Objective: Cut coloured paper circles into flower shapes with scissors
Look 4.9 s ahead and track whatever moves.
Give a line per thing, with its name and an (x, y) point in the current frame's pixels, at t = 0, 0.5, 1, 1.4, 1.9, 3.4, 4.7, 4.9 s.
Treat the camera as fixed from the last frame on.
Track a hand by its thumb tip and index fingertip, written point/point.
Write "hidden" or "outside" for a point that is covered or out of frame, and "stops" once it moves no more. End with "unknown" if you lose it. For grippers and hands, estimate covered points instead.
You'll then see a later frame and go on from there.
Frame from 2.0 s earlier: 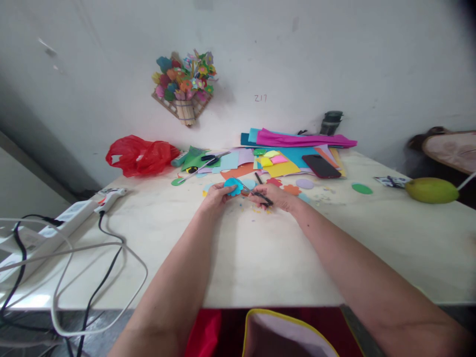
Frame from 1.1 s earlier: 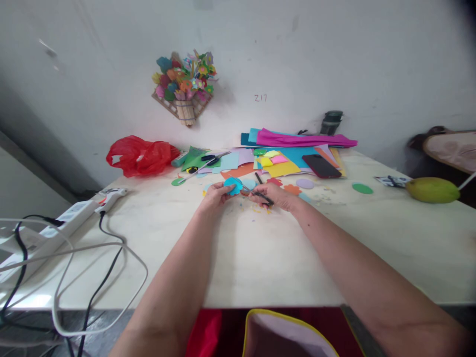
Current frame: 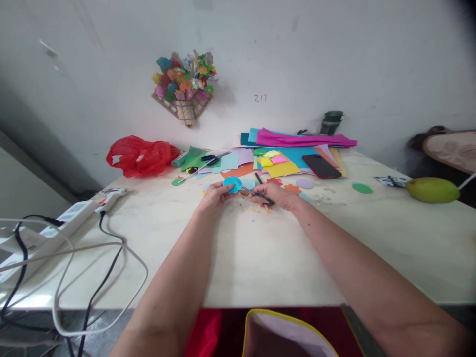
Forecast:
blue paper circle: (232, 184) (232, 184) (233, 185) (234, 185) (233, 188) (234, 189) (243, 192) (243, 191)

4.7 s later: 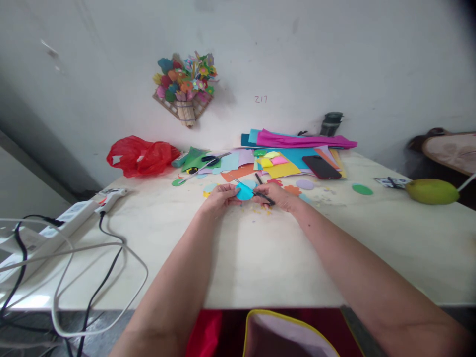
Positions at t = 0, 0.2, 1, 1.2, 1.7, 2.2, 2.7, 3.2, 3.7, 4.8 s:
black-handled scissors: (254, 191) (254, 191) (255, 192) (254, 192) (254, 192) (254, 192) (257, 184) (261, 182) (258, 184) (256, 193)
left hand: (241, 190)/(240, 191) (241, 190)/(241, 190) (239, 189)/(238, 190) (239, 188)/(236, 189) (238, 187)/(235, 189) (239, 187)/(236, 189) (243, 191)/(240, 190) (250, 197)/(246, 195) (243, 188)/(240, 188) (238, 189)/(236, 189)
right hand: (251, 204)/(250, 200) (251, 204)/(250, 199) (250, 203)/(250, 199) (250, 201)/(251, 200) (250, 202)/(251, 201) (250, 201)/(249, 200) (251, 196)/(253, 188) (252, 191)/(255, 182) (250, 192)/(254, 187) (253, 202)/(253, 201)

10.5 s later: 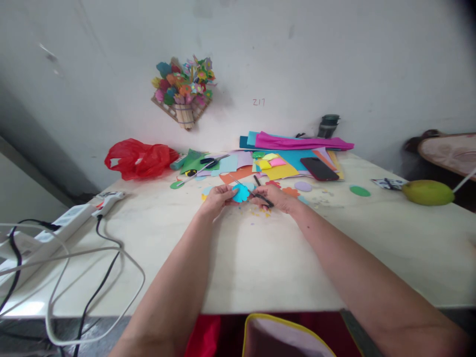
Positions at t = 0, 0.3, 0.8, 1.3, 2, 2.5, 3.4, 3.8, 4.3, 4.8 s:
blue paper circle: (241, 193) (241, 193) (241, 193) (239, 194) (233, 193) (231, 192) stops

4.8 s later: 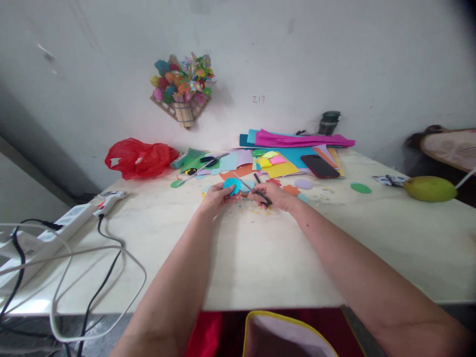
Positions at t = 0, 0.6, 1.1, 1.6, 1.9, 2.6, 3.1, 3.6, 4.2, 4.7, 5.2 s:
blue paper circle: (232, 186) (234, 186) (240, 190) (238, 190) (240, 191) (243, 196) (232, 182) stops
black-handled scissors: (253, 189) (257, 185) (258, 183) (259, 182) (257, 183) (255, 185) (256, 186) (252, 190) stops
left hand: (236, 187)/(237, 188) (239, 191)/(236, 191) (243, 195)/(241, 195) (241, 194)/(237, 196) (243, 196)/(239, 198) (246, 200)/(243, 200) (236, 186)/(235, 186) stops
right hand: (248, 201)/(250, 198) (249, 194)/(253, 190) (250, 193)/(252, 181) (252, 192)/(254, 180) (252, 194)/(251, 182) (249, 194)/(249, 183) (248, 193)/(253, 189) (248, 201)/(250, 198) stops

